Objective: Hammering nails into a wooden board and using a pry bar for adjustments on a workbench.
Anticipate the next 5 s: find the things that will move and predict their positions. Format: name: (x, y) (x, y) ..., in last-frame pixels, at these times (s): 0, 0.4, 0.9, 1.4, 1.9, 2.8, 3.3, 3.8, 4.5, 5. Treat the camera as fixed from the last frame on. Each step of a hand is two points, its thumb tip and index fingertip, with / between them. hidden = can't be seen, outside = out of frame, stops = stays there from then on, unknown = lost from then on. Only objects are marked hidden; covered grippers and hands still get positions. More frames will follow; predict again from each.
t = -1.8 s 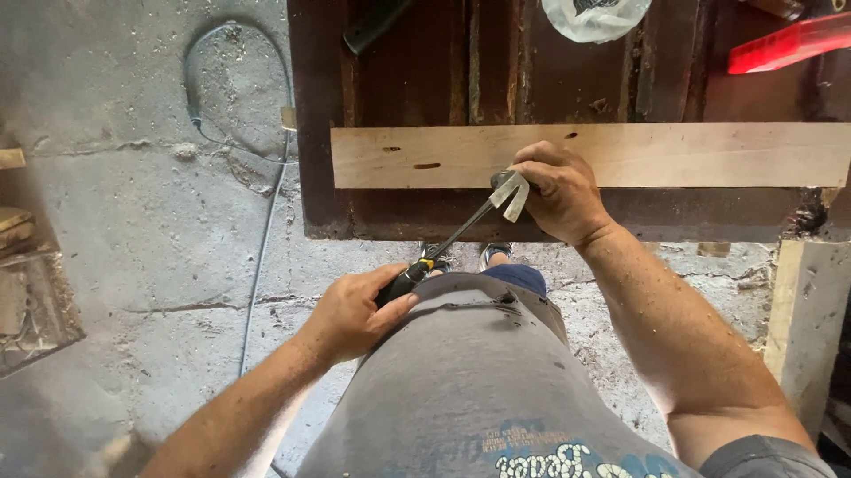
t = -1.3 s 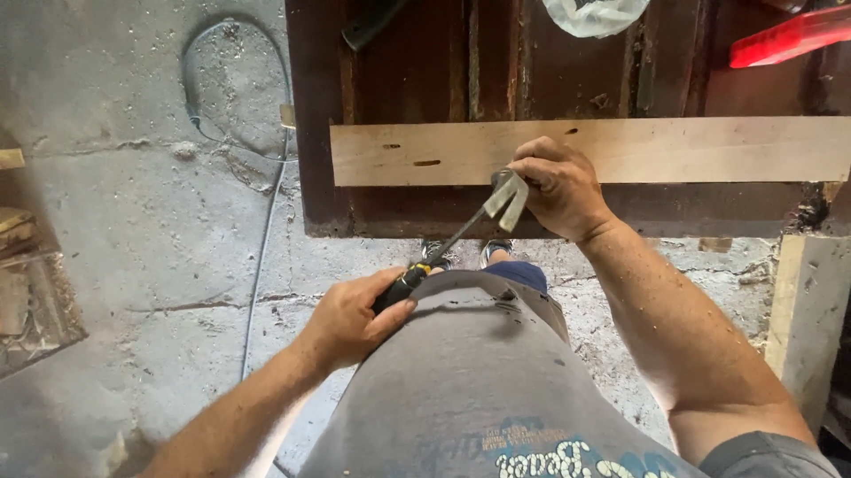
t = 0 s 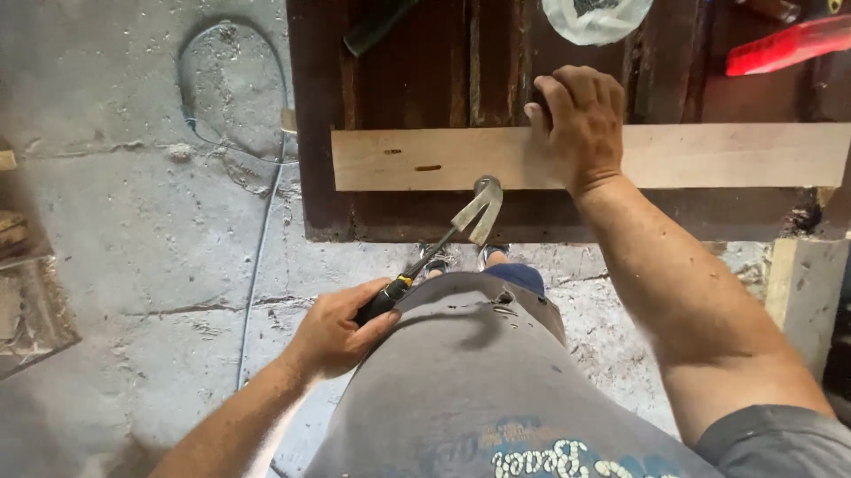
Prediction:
claw hammer with black and yellow grip: (432, 252) (446, 251) (447, 241) (442, 244) (444, 258) (446, 243) (445, 236) stops
left hand: (393, 315)/(398, 285) (406, 306)/(411, 272) (399, 302)/(408, 267) (398, 295)/(404, 268) (401, 306)/(408, 287) (402, 297)/(414, 286) (406, 290)/(415, 265) (405, 300)/(414, 269) (412, 299)/(421, 274) (412, 291)/(421, 267)
right hand: (535, 107)/(543, 85) (531, 108)/(539, 66) stops

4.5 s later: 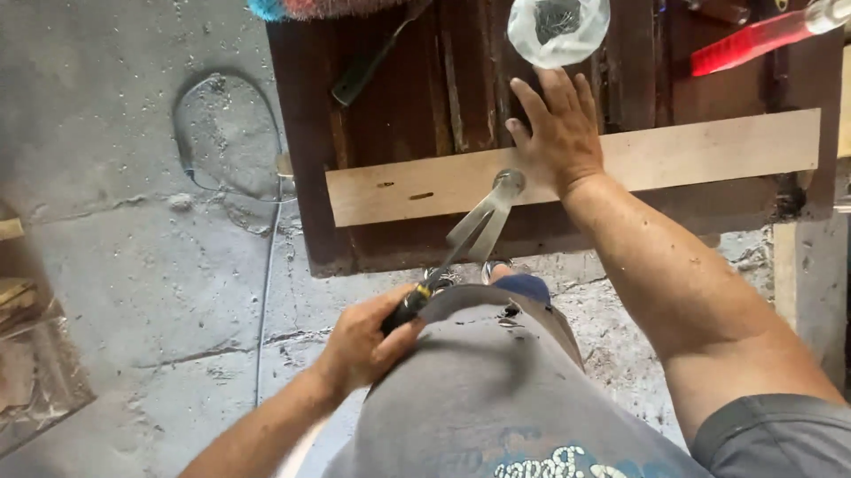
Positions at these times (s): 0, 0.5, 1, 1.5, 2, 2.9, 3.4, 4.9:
claw hammer with black and yellow grip: (447, 263) (448, 256) (437, 259) (443, 275) (461, 291) (461, 299) (456, 274) (457, 279)
left hand: (418, 322)/(425, 297) (418, 314)/(424, 289) (411, 318)/(415, 290) (400, 329)/(408, 295) (414, 327)/(410, 293) (424, 330)/(422, 294) (414, 326)/(414, 294) (420, 333)/(418, 302)

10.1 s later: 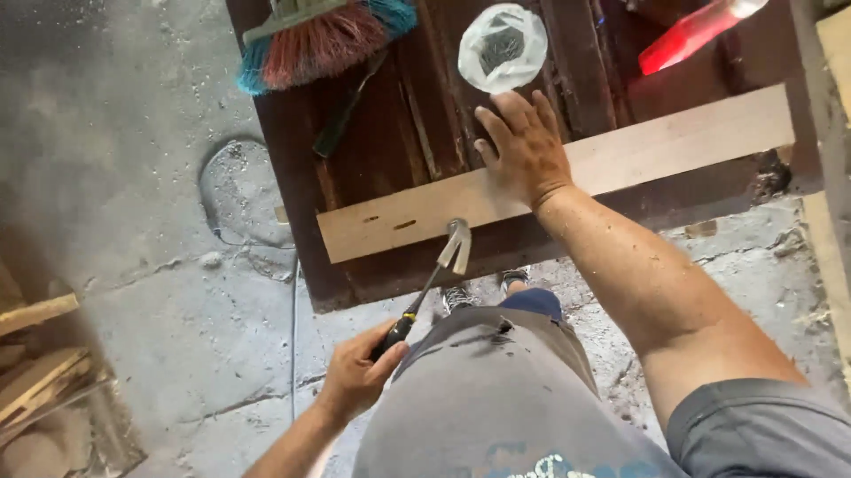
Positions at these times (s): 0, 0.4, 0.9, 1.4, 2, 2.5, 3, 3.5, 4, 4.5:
claw hammer with black and yellow grip: (425, 291) (386, 317) (372, 317) (402, 332) (389, 345) (379, 342) (384, 333) (392, 311) (406, 311) (455, 294)
left hand: (404, 347)/(402, 323) (387, 379)/(376, 351) (387, 384)/(370, 362) (411, 402)/(393, 376) (402, 414)/(384, 384) (389, 414)/(374, 384) (388, 399)/(373, 372) (380, 379)/(374, 352) (385, 374)/(385, 345) (451, 356)/(445, 333)
right hand: (481, 140)/(479, 113) (477, 146)/(479, 132) (494, 104)/(489, 98) (517, 65)/(530, 46) (506, 45)/(523, 37) (499, 40)/(518, 36) (530, 41)/(534, 45) (522, 320)/(525, 324) (520, 330)/(523, 340) (604, 274)/(593, 276)

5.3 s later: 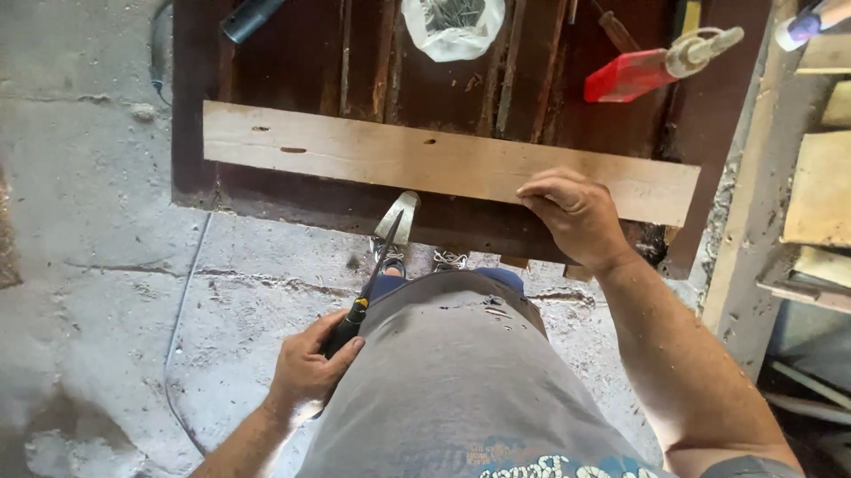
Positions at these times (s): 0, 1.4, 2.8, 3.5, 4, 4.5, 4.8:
claw hammer with black and yellow grip: (374, 276) (396, 278) (465, 263) (465, 261) (460, 259) (457, 265) (473, 256)
left hand: (360, 344)/(353, 313) (375, 342)/(371, 312) (428, 326)/(430, 292) (429, 328)/(431, 293) (424, 324)/(429, 295) (417, 327)/(420, 288) (429, 315)/(430, 281)
right hand: (522, 201)/(519, 195) (521, 199)/(520, 196) (528, 199)/(526, 204) (529, 203)/(532, 204) (538, 197)/(531, 194) (560, 142)/(560, 130) (567, 144)/(568, 118)

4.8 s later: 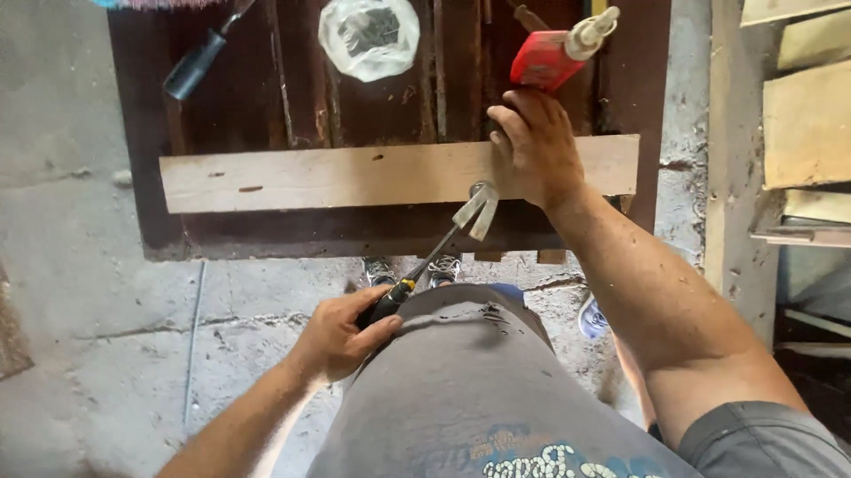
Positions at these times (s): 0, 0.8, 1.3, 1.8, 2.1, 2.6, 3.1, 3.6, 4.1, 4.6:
claw hammer with black and yellow grip: (429, 258) (416, 256) (427, 257) (432, 266) (415, 244) (415, 242) (424, 244) (432, 255) (444, 264) (444, 263)
left hand: (395, 322)/(393, 289) (387, 323)/(389, 291) (391, 316)/(401, 282) (391, 330)/(391, 290) (381, 307)/(383, 277) (386, 305)/(396, 281) (388, 313)/(397, 280) (393, 329)/(397, 289) (403, 332)/(403, 288) (405, 328)/(407, 286)

